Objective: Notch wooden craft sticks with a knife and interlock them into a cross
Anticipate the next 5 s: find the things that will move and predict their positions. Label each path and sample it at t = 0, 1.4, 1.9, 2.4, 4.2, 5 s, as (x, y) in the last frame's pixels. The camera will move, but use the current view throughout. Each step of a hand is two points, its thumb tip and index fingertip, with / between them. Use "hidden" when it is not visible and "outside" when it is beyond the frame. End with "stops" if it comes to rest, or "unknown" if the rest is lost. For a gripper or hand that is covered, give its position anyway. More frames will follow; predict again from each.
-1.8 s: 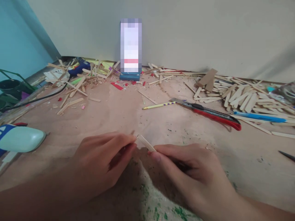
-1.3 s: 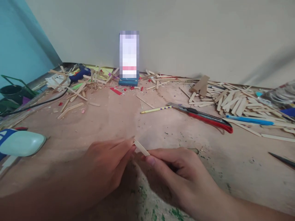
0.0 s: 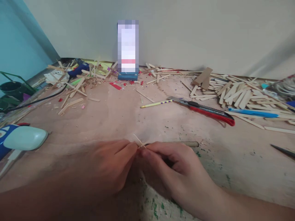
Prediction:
craft stick with narrow notch: (141, 142) (153, 172) (167, 145) (172, 115) (167, 118) (167, 118)
craft stick with dark notch: hidden hidden hidden (134, 134) (130, 122) (130, 122)
pencil-marked craft stick: hidden hidden hidden hidden (154, 158) (149, 164)
wooden-handled carving knife: (177, 144) (177, 144) (177, 144) (177, 144) (173, 132) (200, 107)
left hand: (130, 150)/(132, 166) (141, 171)/(139, 180) unknown
right hand: (137, 150)/(152, 175) (134, 157)/(161, 173) (157, 116)/(185, 142) (172, 102)/(172, 104) (176, 134)/(173, 138) (198, 111)/(201, 112)

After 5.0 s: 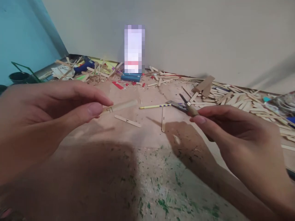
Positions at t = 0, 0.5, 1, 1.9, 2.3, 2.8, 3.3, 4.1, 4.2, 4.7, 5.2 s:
pencil-marked craft stick: (140, 163) (135, 167) stops
wooden-handled carving knife: (194, 113) (168, 123) (165, 122) stops
right hand: (193, 117)/(195, 118) (167, 125)/(170, 127) (167, 125)/(170, 126) (165, 124)/(169, 125) stops

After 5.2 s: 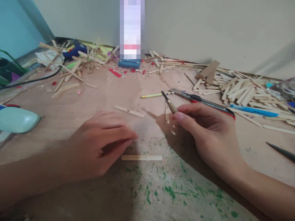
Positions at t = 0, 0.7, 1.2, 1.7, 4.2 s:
pencil-marked craft stick: (142, 158) (142, 158) (142, 158) (142, 158) (142, 149)
left hand: (129, 137)/(137, 142) (128, 134)/(135, 141) (128, 136)/(135, 143) (129, 136)/(135, 142) (128, 139)/(133, 150)

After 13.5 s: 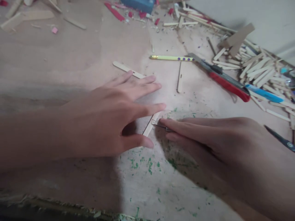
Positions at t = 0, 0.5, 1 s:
wooden-handled carving knife: hidden (179, 124) (169, 128)
left hand: (152, 139)/(163, 109) (142, 113)/(141, 127) (144, 108)/(139, 125)

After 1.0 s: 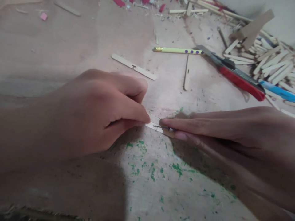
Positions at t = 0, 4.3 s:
wooden-handled carving knife: (174, 131) (209, 97)
left hand: (146, 108)/(141, 126) (113, 146)/(124, 150)
right hand: (176, 133)/(166, 145) (194, 103)/(202, 69)

